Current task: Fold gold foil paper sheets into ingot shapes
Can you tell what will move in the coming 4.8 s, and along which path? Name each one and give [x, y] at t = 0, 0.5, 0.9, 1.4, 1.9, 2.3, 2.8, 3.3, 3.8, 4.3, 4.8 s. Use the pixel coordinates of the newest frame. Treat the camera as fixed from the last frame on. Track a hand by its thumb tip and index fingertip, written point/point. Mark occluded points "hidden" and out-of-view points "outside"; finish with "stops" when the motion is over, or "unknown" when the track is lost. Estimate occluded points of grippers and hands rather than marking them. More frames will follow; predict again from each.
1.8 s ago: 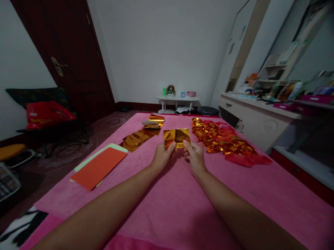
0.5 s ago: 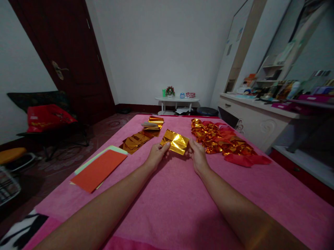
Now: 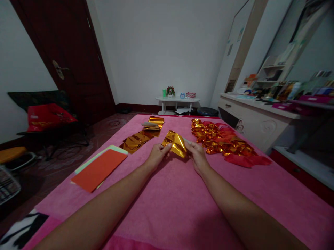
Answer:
gold foil paper sheet with grey backing: [176, 144] [178, 145] [179, 147] [178, 147] [178, 152] [177, 151] [176, 149] [178, 151] [180, 154] [178, 143] [173, 138]
left hand: [172, 144]/[170, 154] [173, 145]/[171, 156] [175, 146]/[172, 157] [173, 144]/[173, 152] [173, 147]/[173, 141] [173, 148]/[170, 144] [169, 147]/[170, 146] [172, 149]/[172, 146] [177, 156]/[177, 153] [165, 142]/[167, 138] [177, 147]/[178, 149]
right hand: [185, 142]/[182, 144] [183, 144]/[179, 142] [190, 138]/[181, 143] [179, 151]/[177, 146] [180, 146]/[178, 146] [188, 143]/[188, 139] [188, 144]/[191, 137] [187, 143]/[185, 143] [186, 144]/[186, 146] [190, 143]/[192, 143] [182, 145]/[183, 146]

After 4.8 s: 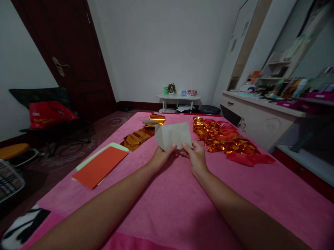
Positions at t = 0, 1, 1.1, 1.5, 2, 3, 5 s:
gold foil paper sheet with grey backing: [174, 135] [170, 144] [171, 143] [171, 144] [170, 142] [172, 139] [173, 146]
left hand: [178, 145]/[179, 147] [160, 145]/[165, 139] [160, 150]/[168, 147] [163, 151]/[168, 149] [162, 137]/[160, 134] [168, 142]/[169, 143] unknown
right hand: [184, 143]/[185, 143] [180, 150]/[177, 149] [181, 150]/[178, 148] [182, 151]/[179, 150] [186, 148]/[181, 148] [182, 147]/[178, 143] [185, 144]/[182, 144]

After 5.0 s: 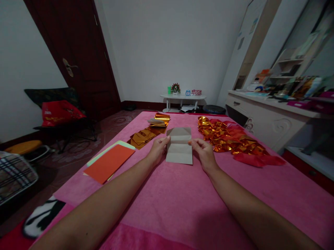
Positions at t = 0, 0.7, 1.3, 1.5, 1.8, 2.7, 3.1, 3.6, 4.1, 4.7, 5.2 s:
gold foil paper sheet with grey backing: [180, 145] [182, 147] [182, 152] [182, 151] [181, 152] [185, 144] [185, 140] [183, 141] [180, 149] [183, 154] [182, 153]
right hand: [192, 143]/[189, 143] [189, 147]/[188, 139] [189, 146]/[188, 144] [189, 146]/[188, 144] [189, 145]/[188, 143] [192, 142]/[190, 140] [186, 148]/[186, 142] [188, 148]/[185, 145] [191, 151]/[184, 150] [184, 149]/[185, 145] [190, 149]/[189, 144]

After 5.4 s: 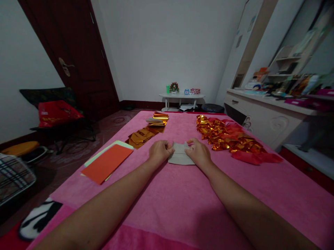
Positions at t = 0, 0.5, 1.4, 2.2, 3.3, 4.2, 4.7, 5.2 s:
gold foil paper sheet with grey backing: [181, 153] [182, 153] [180, 152] [180, 150] [180, 149] [179, 143] [181, 138] [178, 140]
left hand: [173, 149]/[169, 151] [173, 150]/[176, 148] [172, 161]/[177, 155] [172, 150]/[171, 147] [176, 155]/[172, 151] [178, 143]/[177, 146] [178, 138]/[178, 140] [177, 140]/[177, 139]
right hand: [188, 150]/[189, 144] [192, 150]/[191, 147] [192, 161]/[187, 156] [188, 152]/[190, 148] [184, 154]/[188, 153] [186, 142]/[187, 147] [176, 143]/[181, 152] [188, 138]/[186, 143]

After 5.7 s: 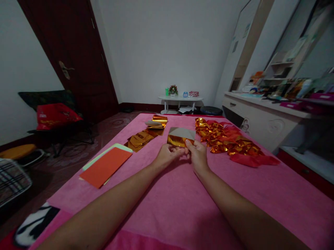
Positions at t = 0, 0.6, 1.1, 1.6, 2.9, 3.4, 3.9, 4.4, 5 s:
gold foil paper sheet with grey backing: [181, 138] [177, 140] [165, 150] [163, 149] [180, 150] stops
left hand: [183, 146]/[180, 150] [172, 139]/[171, 144] [169, 146]/[169, 144] [165, 144]/[164, 144] [181, 159]/[185, 155] [180, 154]/[179, 156] [179, 157]/[180, 158] [177, 153]/[175, 154] [178, 151]/[175, 152]
right hand: [188, 140]/[187, 148] [182, 143]/[184, 149] [178, 152]/[172, 152] [175, 156]/[172, 153] [184, 148]/[185, 156] [186, 154]/[184, 153] [189, 159]/[185, 158] [190, 158]/[187, 156] [185, 156]/[186, 156]

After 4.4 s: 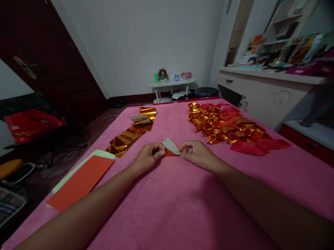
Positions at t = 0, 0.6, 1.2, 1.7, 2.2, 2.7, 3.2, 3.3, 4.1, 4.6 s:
left hand: [166, 153]/[164, 155] [168, 149]/[165, 151] [167, 149]/[165, 150] [168, 160]/[170, 161] [170, 161]/[173, 164] [168, 160]/[167, 163] [169, 160]/[168, 165] [170, 160]/[167, 164] [170, 159]/[168, 160] [171, 164]/[173, 163]
right hand: [183, 155]/[179, 153] [178, 154]/[179, 153] [177, 152]/[175, 153] [183, 156]/[177, 153] [182, 163]/[179, 161] [180, 162]/[179, 161] [179, 160]/[180, 162] [179, 161]/[180, 163] [179, 160]/[179, 159] [178, 154]/[181, 155]

